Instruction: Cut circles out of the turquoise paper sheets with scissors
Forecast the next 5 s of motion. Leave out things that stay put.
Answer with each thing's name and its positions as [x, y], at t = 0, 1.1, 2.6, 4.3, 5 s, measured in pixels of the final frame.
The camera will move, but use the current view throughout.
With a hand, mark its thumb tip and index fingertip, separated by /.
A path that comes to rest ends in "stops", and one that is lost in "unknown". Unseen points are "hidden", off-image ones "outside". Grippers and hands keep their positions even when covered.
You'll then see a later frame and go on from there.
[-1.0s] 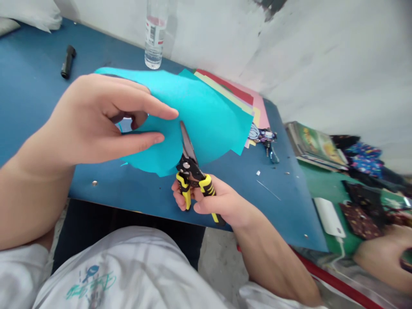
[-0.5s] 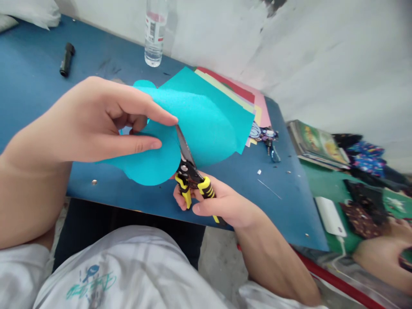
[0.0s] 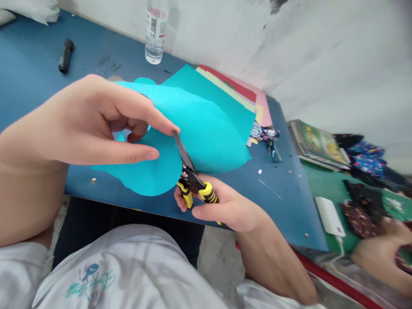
turquoise paper sheet with drawn circle: [186, 131] [179, 118] [179, 108] [185, 116] [184, 122]
left hand: [170, 154]/[174, 136] [147, 153]/[177, 132] [149, 148]/[179, 120] [157, 157]/[180, 132] [156, 157]/[181, 134]

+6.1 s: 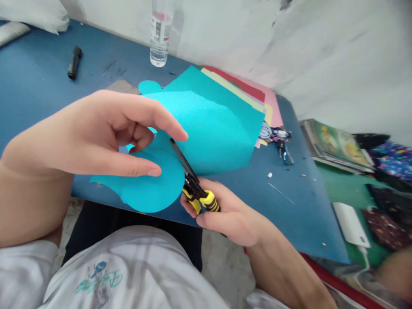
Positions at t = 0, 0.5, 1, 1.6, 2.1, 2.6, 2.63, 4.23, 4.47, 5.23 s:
yellow and black scissors: [193, 185] [193, 184] [195, 185] [193, 186] [193, 186] [192, 186] [192, 186] [203, 178] [216, 167] [216, 162]
turquoise paper sheet with drawn circle: [192, 134] [189, 146] [189, 141] [184, 147] [183, 147] [181, 150] [181, 150] [183, 147] hidden hidden
left hand: [156, 160]/[180, 147] [164, 164]/[181, 143] [167, 168]/[184, 138] [168, 177]/[184, 146] [167, 178]/[182, 143] unknown
right hand: [194, 224]/[190, 210] [195, 223]/[192, 210] [198, 224]/[188, 206] [199, 224]/[186, 206] [199, 224]/[188, 207] [199, 224]/[192, 210] [199, 224]/[192, 210] [193, 218]/[184, 193] [195, 202]/[189, 178] [196, 192]/[192, 170]

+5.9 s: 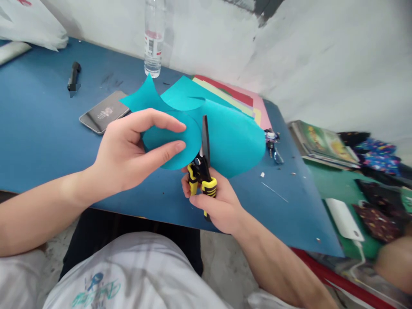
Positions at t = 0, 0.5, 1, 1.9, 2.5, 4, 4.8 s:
left hand: [185, 147]/[189, 132] [181, 152]/[194, 133] [178, 152]/[196, 133] [174, 155]/[191, 131] [178, 160]/[193, 131] [168, 144]/[184, 128] [169, 154]/[192, 143]

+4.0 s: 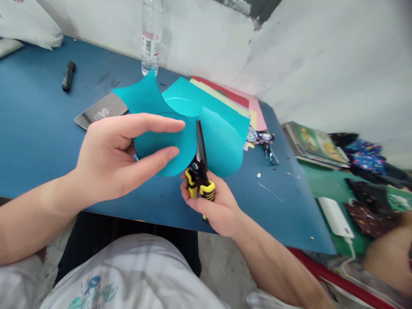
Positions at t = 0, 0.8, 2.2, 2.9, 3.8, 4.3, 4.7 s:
turquoise paper sheet with drawn circle: [191, 131] [192, 134] [191, 134] [193, 135] [189, 141] stops
left hand: [166, 147]/[182, 130] [167, 156]/[191, 146] [166, 157]/[191, 135] [165, 157]/[194, 146] [159, 162]/[183, 156] [163, 160]/[180, 154] [178, 153]/[188, 130]

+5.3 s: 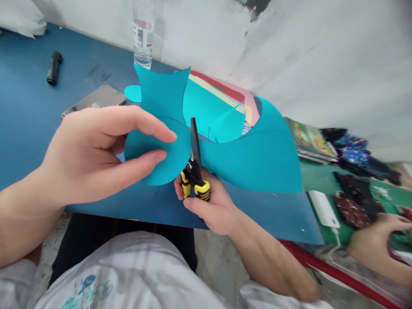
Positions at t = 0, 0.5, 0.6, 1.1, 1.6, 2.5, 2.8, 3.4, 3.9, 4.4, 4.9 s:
turquoise paper sheet with drawn circle: [184, 141] [184, 140] [183, 140] [183, 140] [183, 137] [177, 121] [178, 123] [181, 126] [181, 128] stops
left hand: [165, 152]/[170, 144] [164, 150]/[168, 141] [164, 153]/[169, 142] [161, 146]/[169, 135] [157, 143]/[168, 131] [167, 145]/[178, 138] [160, 149]/[179, 144] [170, 152]/[184, 152] [169, 152]/[181, 153] [189, 174]/[198, 141] [168, 152]/[181, 155]
right hand: [180, 204]/[181, 190] [180, 204]/[180, 193] [179, 204]/[181, 192] [180, 204]/[180, 186] [180, 203]/[177, 180] [178, 200]/[174, 178] [179, 200]/[176, 182] [176, 197]/[174, 180] [177, 197]/[175, 180] [175, 194]/[175, 180] [176, 195]/[175, 183]

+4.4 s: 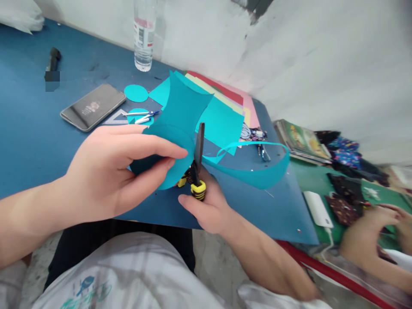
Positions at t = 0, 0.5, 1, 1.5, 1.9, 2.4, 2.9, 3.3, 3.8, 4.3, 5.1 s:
left hand: [194, 178]/[203, 144] [172, 155]/[185, 158] [168, 158]/[183, 152] [162, 160]/[182, 150] [161, 155]/[181, 150] [158, 158]/[179, 153] [159, 152]/[179, 151] [166, 154]/[182, 152] [241, 157]/[247, 94] [162, 151]/[178, 151] [159, 150]/[178, 153]
right hand: [176, 196]/[176, 181] [177, 196]/[176, 185] [177, 198]/[177, 187] [179, 200]/[178, 187] [179, 201]/[177, 187] [178, 200]/[178, 192] [177, 202]/[177, 188] [177, 202]/[178, 190] [178, 202]/[179, 192] [178, 202]/[178, 192] [177, 202]/[175, 188]

